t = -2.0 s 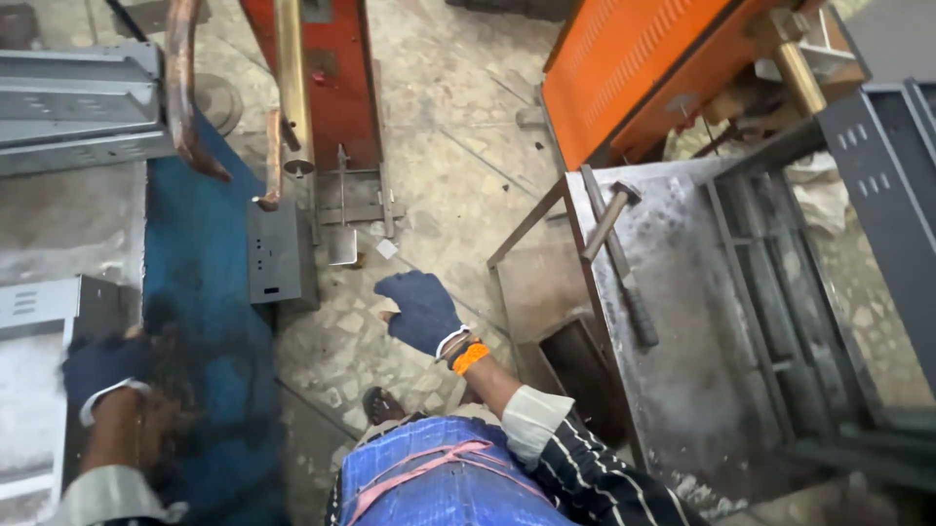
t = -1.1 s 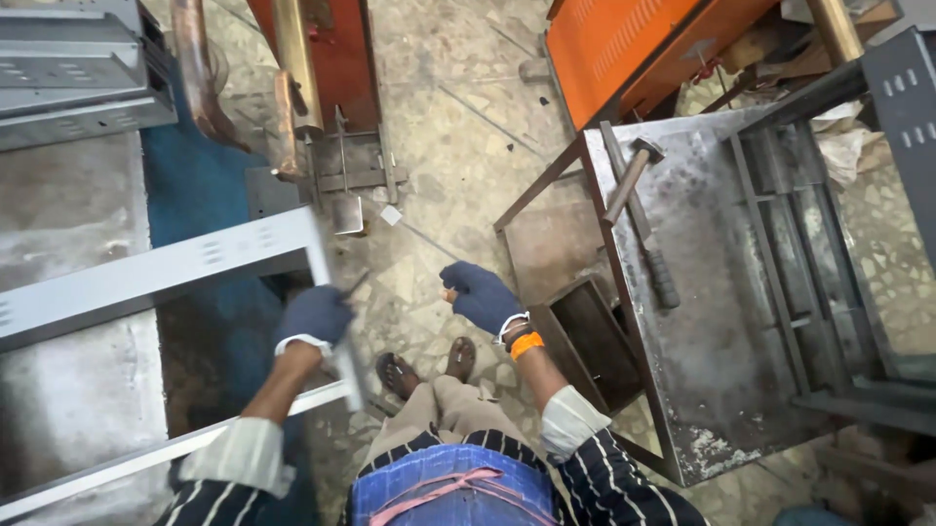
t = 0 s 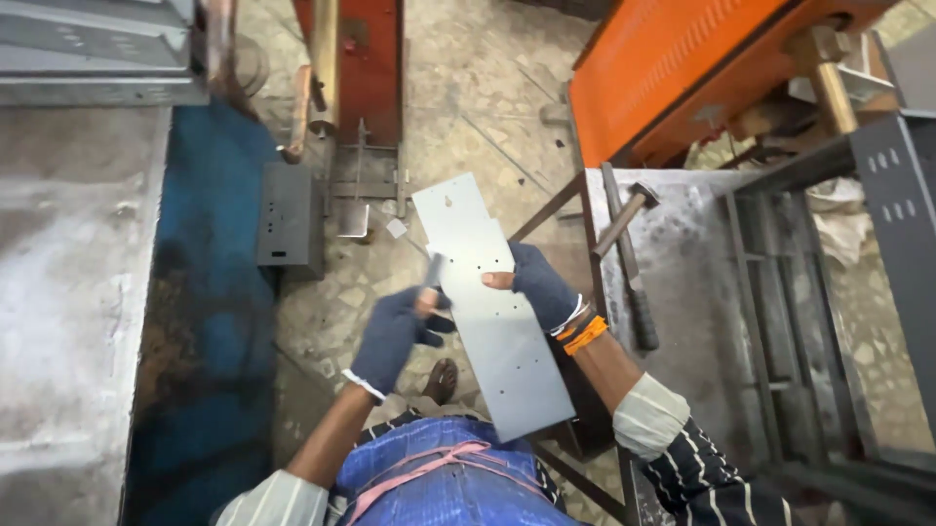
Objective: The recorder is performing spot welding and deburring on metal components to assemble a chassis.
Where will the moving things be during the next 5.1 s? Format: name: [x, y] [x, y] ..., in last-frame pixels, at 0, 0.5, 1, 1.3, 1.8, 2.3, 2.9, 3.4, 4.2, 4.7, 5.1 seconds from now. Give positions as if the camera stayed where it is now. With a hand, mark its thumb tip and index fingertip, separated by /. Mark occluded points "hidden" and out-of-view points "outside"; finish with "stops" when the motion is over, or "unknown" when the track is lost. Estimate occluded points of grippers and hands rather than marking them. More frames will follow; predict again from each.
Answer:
gray sheet-metal chassis frame: [491, 310] [390, 296] [356, 263] [334, 248] [333, 242] [335, 241] [329, 251] stops
small flat metal strip: [433, 273] [213, 268] [222, 147] [233, 141] [223, 134] [220, 140] [211, 178] [220, 170] hidden hidden hidden
left hand: [438, 297]/[450, 315] [240, 290]/[255, 267] [303, 227]/[256, 147] [302, 211]/[273, 156] [308, 197]/[268, 152] [299, 192]/[261, 149] [207, 215]/[206, 181] [212, 198]/[212, 163] [234, 141]/[241, 125] [292, 222]/[243, 138] [297, 172]/[244, 127]
right hand: [486, 280]/[473, 262] [374, 273]/[362, 242] [345, 224]/[334, 205] [300, 255]/[334, 155] [274, 241]/[298, 142] [282, 242]/[297, 139] [299, 252]/[301, 149] [306, 257]/[298, 153] [302, 258]/[300, 153] [301, 254]/[296, 148] [294, 248]/[296, 142]

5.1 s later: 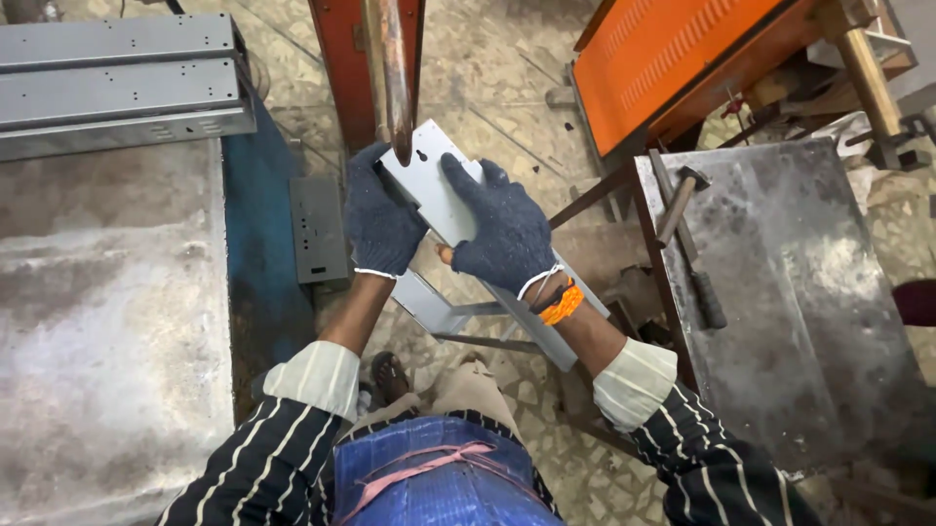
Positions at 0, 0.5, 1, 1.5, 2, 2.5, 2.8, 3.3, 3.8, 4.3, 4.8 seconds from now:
gray sheet-metal chassis frame: [475, 251] [475, 251] [498, 250] [514, 247] [519, 245] [523, 246] [522, 250] stops
left hand: [427, 184]/[384, 147] [422, 196]/[386, 153] [431, 189]/[391, 159] [434, 189]/[394, 162] [440, 189]/[406, 154] [449, 191]/[412, 156] [436, 199]/[410, 161] [459, 190]/[416, 160] [447, 201]/[414, 160] [447, 192]/[410, 156] [439, 205]/[408, 166]
right hand: [444, 255]/[448, 156] [435, 248]/[445, 149] [454, 250]/[456, 153] [465, 247]/[462, 156] [467, 246]/[474, 149] [469, 245]/[477, 154] [463, 247]/[476, 154] [469, 247]/[482, 152] [469, 241]/[462, 149] [467, 239]/[463, 144] [468, 248]/[462, 152]

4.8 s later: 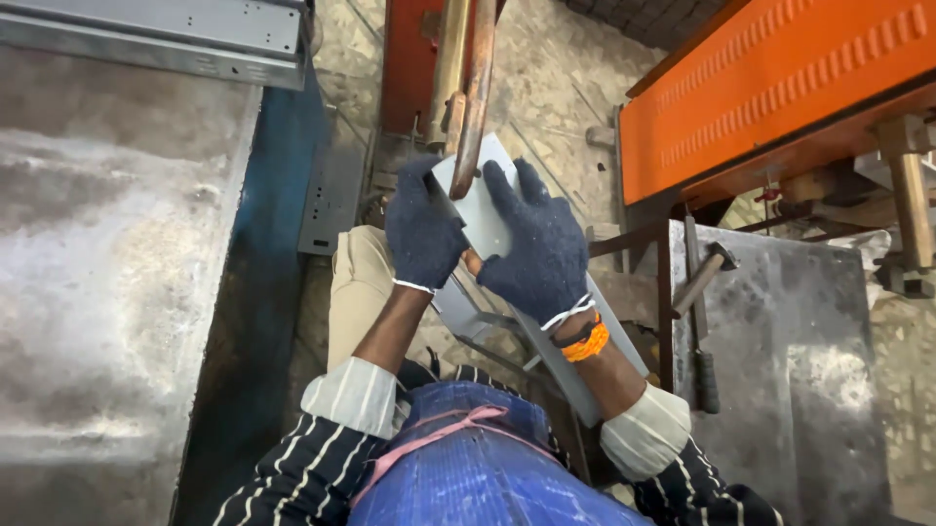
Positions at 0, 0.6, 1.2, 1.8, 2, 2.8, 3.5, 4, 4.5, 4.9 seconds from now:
gray sheet-metal chassis frame: [524, 282] [525, 280] [518, 276] [531, 280] [542, 268] [556, 254] [509, 298] [552, 333] [573, 372] [558, 388]
left hand: [454, 210]/[433, 163] [460, 217]/[438, 167] [460, 192]/[436, 154] [481, 216]/[441, 156] [479, 221]/[433, 169] [474, 235]/[420, 193] [479, 231]/[433, 160] [482, 289]/[465, 215] [450, 307]/[477, 262] [375, 294]/[382, 311]
right hand: [471, 262]/[491, 164] [472, 259]/[492, 166] [462, 251]/[489, 155] [472, 254]/[487, 170] [479, 259]/[480, 174] [503, 266]/[482, 188] [480, 278]/[500, 192] [497, 313]/[522, 231] [514, 361]/[537, 281] [517, 403]/[542, 320]

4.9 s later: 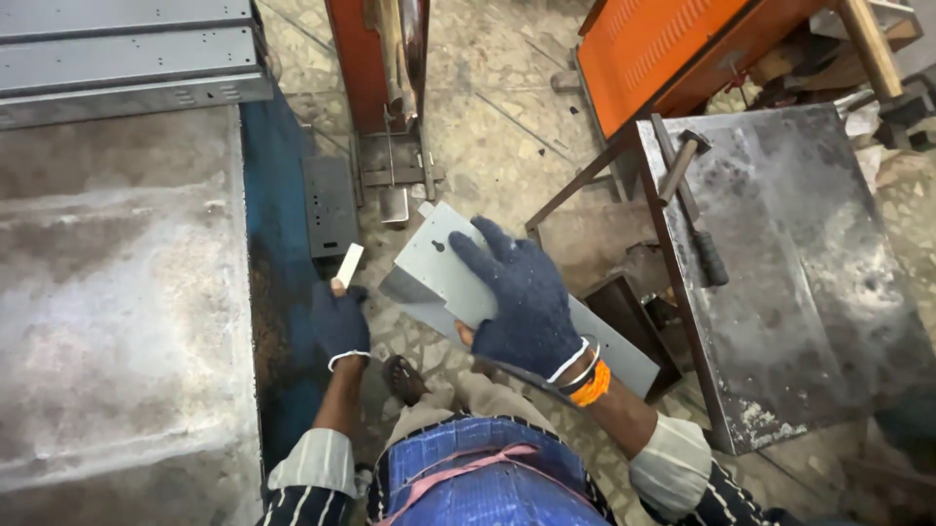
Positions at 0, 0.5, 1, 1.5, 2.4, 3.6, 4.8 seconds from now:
gray sheet-metal chassis frame: [519, 310] [504, 295] [484, 288] [351, 275] [409, 297] [290, 332] [286, 247]
small flat metal strip: [350, 266] [357, 220] [383, 209] [494, 207] [283, 183] [303, 208] [263, 106]
left hand: [340, 279]/[353, 294] [340, 239]/[351, 259] [366, 228]/[368, 244] [468, 238]/[459, 234] [250, 199]/[265, 217] [274, 221]/[285, 257] [244, 118]/[264, 146]
right hand: [463, 321]/[455, 235] [610, 321]/[643, 188] [648, 301]/[657, 176] [451, 301]/[455, 271] [501, 305]/[513, 285] [401, 254]/[396, 230] [344, 193]/[364, 100]

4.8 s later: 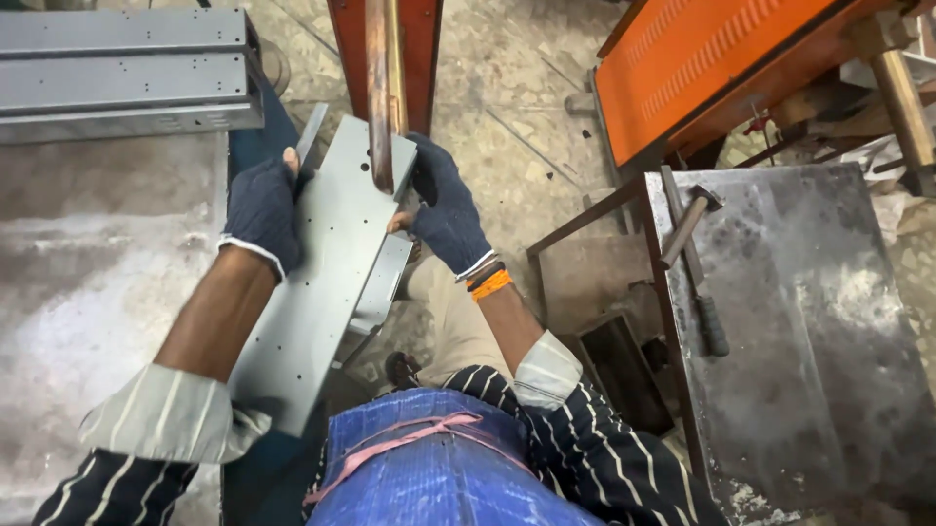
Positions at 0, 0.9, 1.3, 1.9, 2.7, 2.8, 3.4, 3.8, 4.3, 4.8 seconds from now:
gray sheet-metal chassis frame: [322, 278] [325, 287] [331, 290] [332, 288] [333, 294] [334, 294] [328, 296] [331, 300] [334, 316] [336, 318]
small flat metal strip: [310, 136] [395, 164] [435, 178] hidden hidden hidden hidden hidden hidden hidden
left hand: [291, 147]/[308, 175] [337, 238]/[315, 176] [347, 205]/[330, 153] [351, 203]/[329, 158] [351, 203]/[325, 162] [349, 199]/[329, 163] [346, 200]/[337, 163] [345, 209]/[337, 173] [346, 221]/[336, 185] [349, 222]/[337, 188]
right hand: [383, 228]/[411, 138] [421, 242]/[416, 224] [452, 203]/[445, 174] [423, 152]/[405, 149] [373, 214]/[406, 147] [375, 214]/[408, 150] [383, 208]/[404, 152] [377, 215]/[403, 156] [402, 228]/[403, 168] [414, 190]/[401, 175]

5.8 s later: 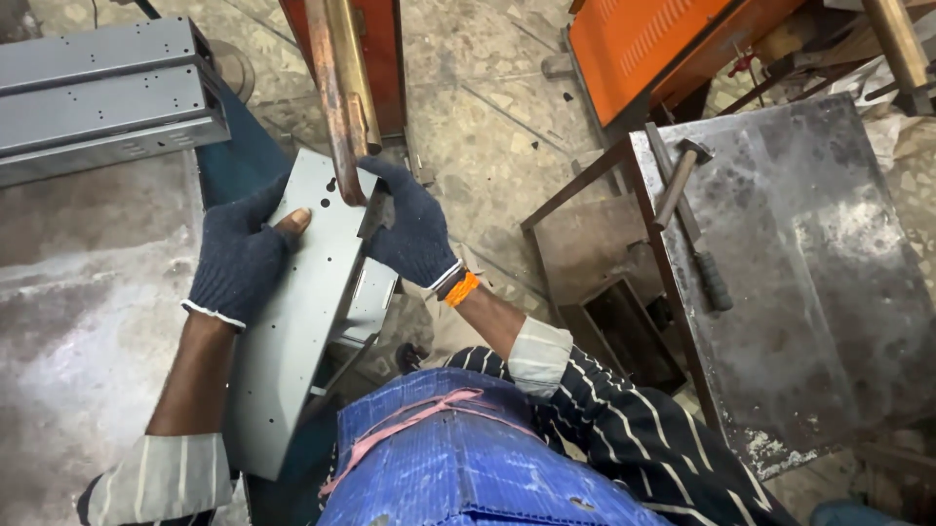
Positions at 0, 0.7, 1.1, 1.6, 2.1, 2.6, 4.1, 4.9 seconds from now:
gray sheet-metal chassis frame: [300, 311] [301, 313] [302, 309] [304, 315] [308, 317] [309, 323] [232, 282] [279, 307]
left hand: [304, 214]/[290, 182] [307, 217]/[299, 177] [304, 210]/[295, 177] [301, 218]/[294, 183] [304, 222]/[292, 194] [309, 229]/[301, 199] [295, 184]/[265, 156] [282, 197]/[281, 216]
right hand: [343, 230]/[365, 162] [350, 231]/[370, 165] [350, 225]/[366, 160] [352, 233]/[366, 165] [347, 238]/[365, 170] [357, 245]/[371, 178] [363, 269]/[371, 184] [391, 248]/[383, 193]

